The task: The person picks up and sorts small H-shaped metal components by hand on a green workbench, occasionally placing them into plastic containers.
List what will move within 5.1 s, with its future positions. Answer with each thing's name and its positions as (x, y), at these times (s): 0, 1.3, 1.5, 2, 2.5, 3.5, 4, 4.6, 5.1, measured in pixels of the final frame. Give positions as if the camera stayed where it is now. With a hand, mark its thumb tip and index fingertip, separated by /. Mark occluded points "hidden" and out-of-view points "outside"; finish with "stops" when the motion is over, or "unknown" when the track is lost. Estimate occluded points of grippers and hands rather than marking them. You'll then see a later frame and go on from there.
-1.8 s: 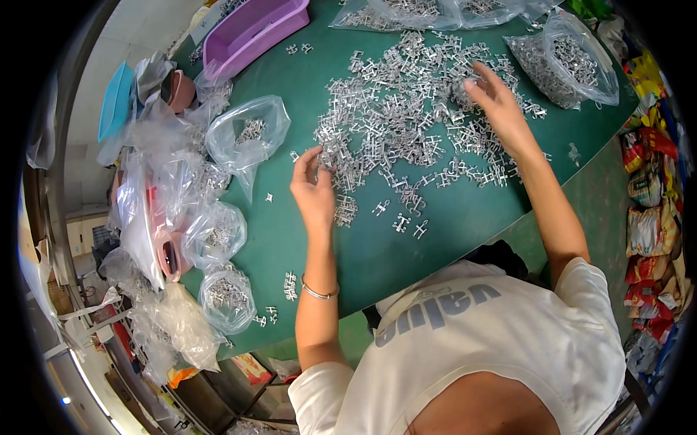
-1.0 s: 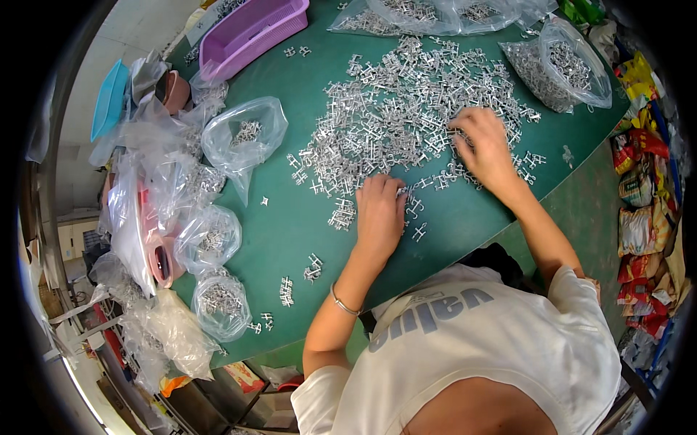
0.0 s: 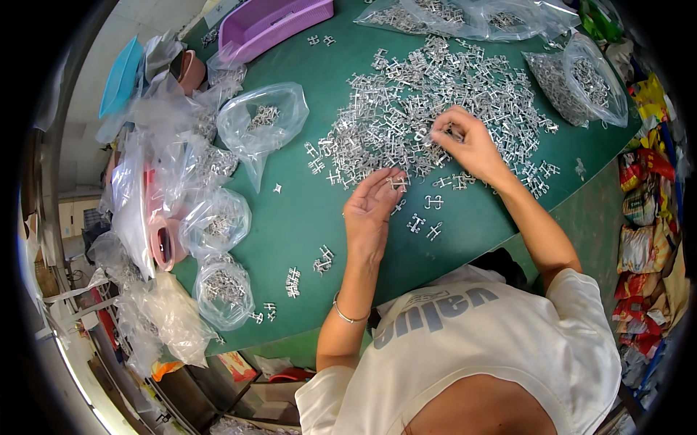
bunch of H-shaped metal components: (454, 134) (441, 168) (434, 168) (438, 173) (433, 174) (564, 155) (576, 140) (565, 140) (491, 193)
left hand: (397, 191)/(389, 169) (431, 180)/(430, 169) (417, 176)/(424, 176) (420, 179)/(429, 184) (427, 186)/(422, 172) (427, 210)/(430, 207) (442, 215)/(447, 213) (452, 212)/(455, 209) (484, 204)/(482, 197)
right hand: (437, 133)/(435, 129) (451, 160)/(434, 165) (446, 165)/(427, 164) (446, 184)/(439, 175) (444, 176)/(453, 183) (575, 159)/(574, 160) (584, 147)/(583, 145) (571, 146)/(574, 151) (503, 198)/(502, 200)

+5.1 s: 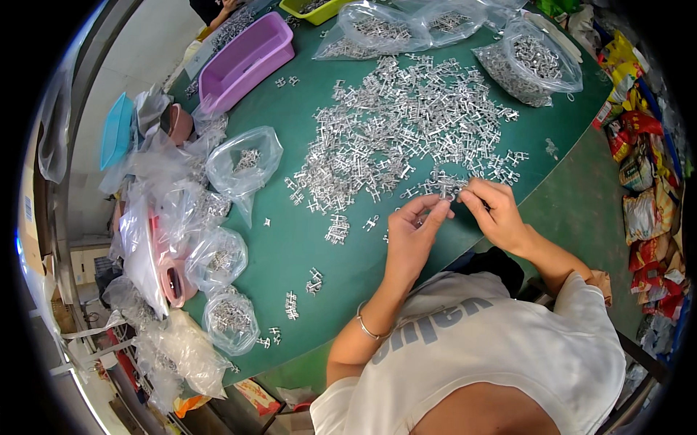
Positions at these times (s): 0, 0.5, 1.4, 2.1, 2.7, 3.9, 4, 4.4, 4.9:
bunch of H-shaped metal components: (452, 192) (439, 204) (449, 216) (516, 147) hidden hidden hidden hidden hidden
left hand: (446, 205)/(446, 198) (440, 214)/(444, 215) (455, 226)/(454, 224) (446, 206)/(450, 200) (435, 210)/(439, 203) (435, 186)/(425, 162) (437, 187)/(425, 162) (438, 193)/(430, 176) (431, 193)/(428, 184)
right hand: (463, 195)/(465, 197) (453, 202)/(455, 203) (461, 208)/(460, 210) (525, 156)/(519, 161) (533, 121)/(533, 112) (456, 183)/(451, 174) (457, 181)/(452, 172) (455, 185)/(451, 175) (453, 186)/(453, 179)

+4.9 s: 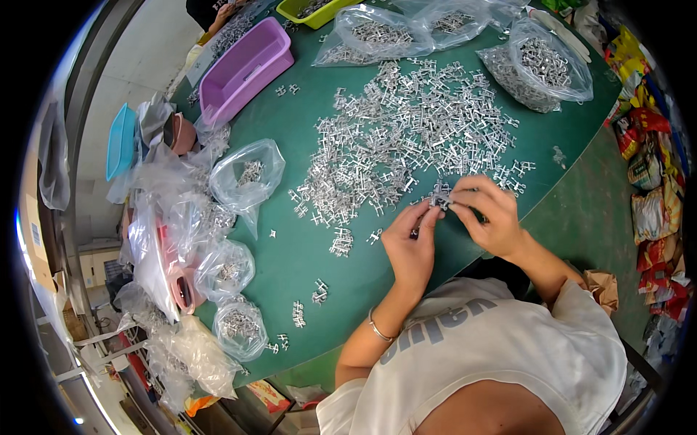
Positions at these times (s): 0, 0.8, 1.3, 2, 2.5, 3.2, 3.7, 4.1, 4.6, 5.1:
stack of H-shaped metal components: hidden hidden hidden hidden (447, 198) (444, 183) (442, 173) (420, 226) (418, 204) (416, 185)
H-shaped metal component: hidden hidden hidden hidden (373, 231) (375, 223) (379, 226) (405, 224) hidden hidden
left hand: (434, 209)/(431, 199) (401, 222)/(399, 216) (377, 219)/(389, 220) (375, 228)/(377, 226) (378, 233)/(372, 213) (385, 226)/(374, 201) (392, 232)/(378, 206) (415, 229)/(388, 196) (384, 213)/(379, 196) (370, 230)/(363, 211)
right hand: (456, 204)/(456, 198) (403, 164)/(402, 157) (426, 153)/(428, 150) (425, 224)/(421, 215) (446, 182)/(429, 185) (432, 172)/(431, 160) (434, 161)/(429, 170) (404, 199)/(403, 217) (429, 181)/(417, 172) (409, 193)/(410, 185)

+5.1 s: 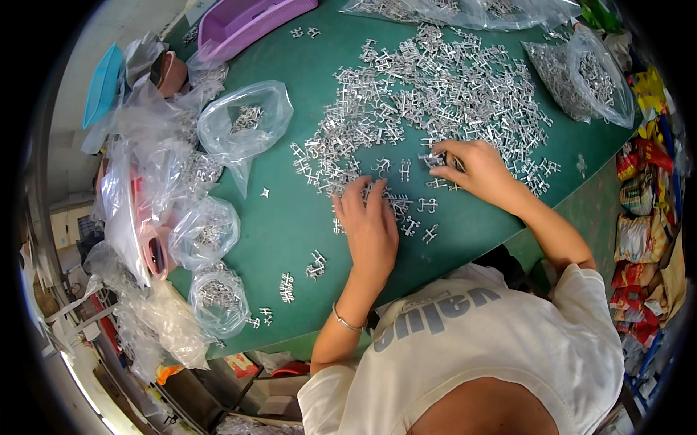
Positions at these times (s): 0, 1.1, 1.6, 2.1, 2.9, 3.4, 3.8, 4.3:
stack of H-shaped metal components: (444, 161) (458, 193) (463, 193) (458, 192) (452, 197) (456, 209) (451, 181) hidden
H-shaped metal component: hidden (425, 188) (431, 197) (433, 197) (427, 203) (421, 205) hidden hidden
left hand: (385, 202)/(382, 179) (421, 199)/(417, 185) (420, 205)/(412, 181) (429, 214)/(426, 190) (409, 203)/(407, 185) (414, 205)/(409, 186) (383, 187)/(373, 172) (340, 157)/(339, 155)
right hand: (436, 168)/(436, 159) (439, 189)/(439, 184) (441, 196)/(441, 182) (441, 197)/(438, 196) (437, 200)/(431, 195) (436, 200)/(437, 197) (447, 175)/(446, 171) (403, 146)/(405, 133)

